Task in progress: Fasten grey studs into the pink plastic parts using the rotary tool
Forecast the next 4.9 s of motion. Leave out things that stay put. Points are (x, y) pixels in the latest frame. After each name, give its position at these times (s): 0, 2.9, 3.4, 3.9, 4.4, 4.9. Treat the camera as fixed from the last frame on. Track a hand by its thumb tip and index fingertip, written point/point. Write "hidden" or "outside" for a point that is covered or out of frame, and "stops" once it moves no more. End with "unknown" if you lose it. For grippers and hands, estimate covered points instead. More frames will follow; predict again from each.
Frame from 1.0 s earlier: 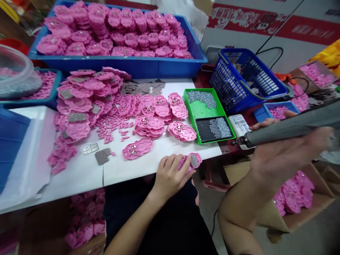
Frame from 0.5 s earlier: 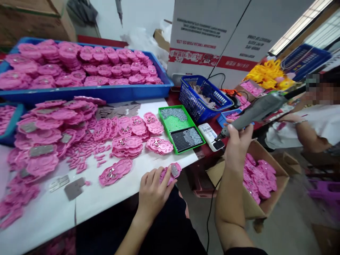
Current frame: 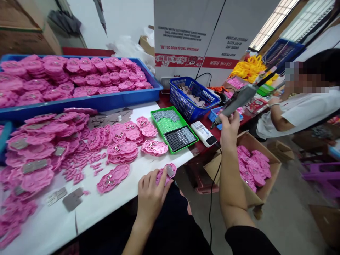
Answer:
grey rotary screwdriver: (237, 102) hidden hidden hidden (212, 112) (212, 112)
pink plastic part with grey plate attached: (166, 174) (96, 173) (97, 174) outside (31, 115) (33, 110)
left hand: (168, 178)/(166, 167) (94, 184)/(91, 181) (99, 182)/(79, 181) (4, 140)/outside (44, 126)/(39, 116) (35, 129)/(35, 121)

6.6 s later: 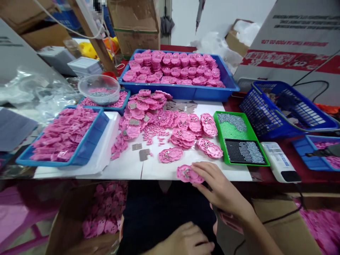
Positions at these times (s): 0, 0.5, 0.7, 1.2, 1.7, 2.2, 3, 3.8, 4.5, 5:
pink plastic shell part: (190, 174) (181, 177) (181, 177) (176, 186) (157, 190) (164, 186) (178, 191) (190, 190) (196, 181) (195, 182)
small grey rectangular plate: (143, 156) (143, 156) (143, 156) (143, 156) (143, 156) hidden hidden (205, 176) (203, 180) (196, 187)
left hand: (208, 250)/(213, 241) (181, 203)/(181, 199) (178, 183)/(182, 175) (163, 191)/(164, 179) (151, 184)/(158, 180) (156, 186)/(162, 182) (173, 189)/(179, 186) (185, 190)/(192, 187) (192, 181)/(196, 184) (193, 183)/(196, 185)
right hand: (197, 180)/(191, 166) (187, 184)/(181, 170) (187, 182)/(180, 169) (186, 188)/(176, 176) (165, 178)/(148, 184) (142, 153)/(139, 155) (158, 158)/(152, 162) (212, 184)/(204, 177) (209, 186)/(206, 180) (203, 193)/(197, 188)

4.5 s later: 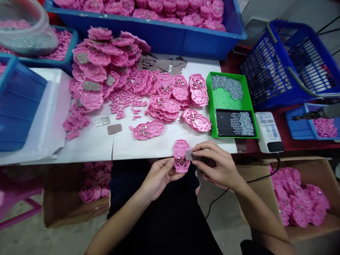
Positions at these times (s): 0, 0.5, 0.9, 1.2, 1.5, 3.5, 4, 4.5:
grey rotary screwdriver: (328, 112) (328, 112) (328, 112) (328, 112) (328, 112) hidden outside outside
pink plastic shell part: (182, 156) (180, 156) (180, 156) (179, 154) (179, 149) (181, 148) (183, 150) (188, 145)
small grey rectangular plate: (189, 155) (181, 162) (182, 162) (180, 160) (179, 155) (185, 154) (187, 158) (193, 153)
left hand: (176, 157)/(182, 159) (177, 159)/(182, 160) (180, 163)/(181, 160) (180, 171)/(178, 158) (175, 168)/(170, 160) (181, 160)/(183, 158) (182, 165)/(186, 161) (189, 159)/(190, 154)
right hand: (195, 161)/(192, 155) (187, 168)/(181, 163) (189, 167)/(180, 163) (187, 165)/(178, 162) (186, 159)/(178, 156) (218, 148)/(218, 140) outside outside/(317, 81)

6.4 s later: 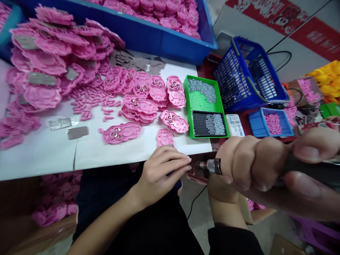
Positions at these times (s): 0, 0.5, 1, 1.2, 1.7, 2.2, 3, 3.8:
grey rotary screwdriver: hidden hidden (286, 161) (274, 142) (260, 129) (242, 124) (238, 124) (236, 122)
left hand: (189, 166)/(193, 163) (186, 161)/(190, 160) (183, 158)/(183, 152) (171, 151)/(173, 145) (167, 153)/(173, 150) stops

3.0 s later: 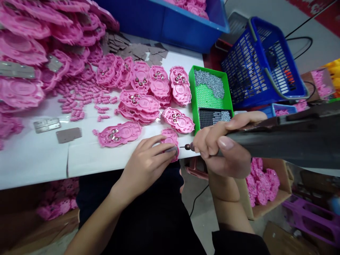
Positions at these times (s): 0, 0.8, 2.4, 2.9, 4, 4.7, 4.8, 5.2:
grey rotary screwdriver: (279, 139) (275, 135) hidden outside outside outside outside hidden
left hand: (173, 156)/(178, 152) (173, 157)/(178, 153) (174, 156)/(178, 152) (173, 157)/(180, 152) (173, 159)/(177, 148) (174, 158)/(177, 150) (179, 154)/(183, 147) (213, 154)/(211, 148)

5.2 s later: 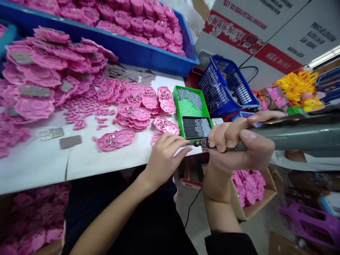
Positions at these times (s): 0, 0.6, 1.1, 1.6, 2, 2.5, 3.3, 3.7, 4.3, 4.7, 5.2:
grey rotary screwdriver: (284, 135) (304, 151) (305, 149) (299, 146) (300, 169) (278, 164) (248, 158) (243, 155) (220, 134) (214, 129) hidden
left hand: (192, 148)/(191, 144) (198, 149)/(196, 148) (196, 146)/(193, 148) (188, 142)/(190, 133) (197, 167)/(199, 163) (193, 167)/(192, 166) (183, 162)/(184, 162) (175, 161)/(175, 150) (161, 154)/(166, 149) (160, 154)/(165, 151) (160, 153)/(163, 153)
right hand: (248, 130)/(257, 123) (252, 139)/(269, 133) (258, 138)/(263, 137) (261, 133)/(263, 138) (268, 164)/(282, 161) unknown

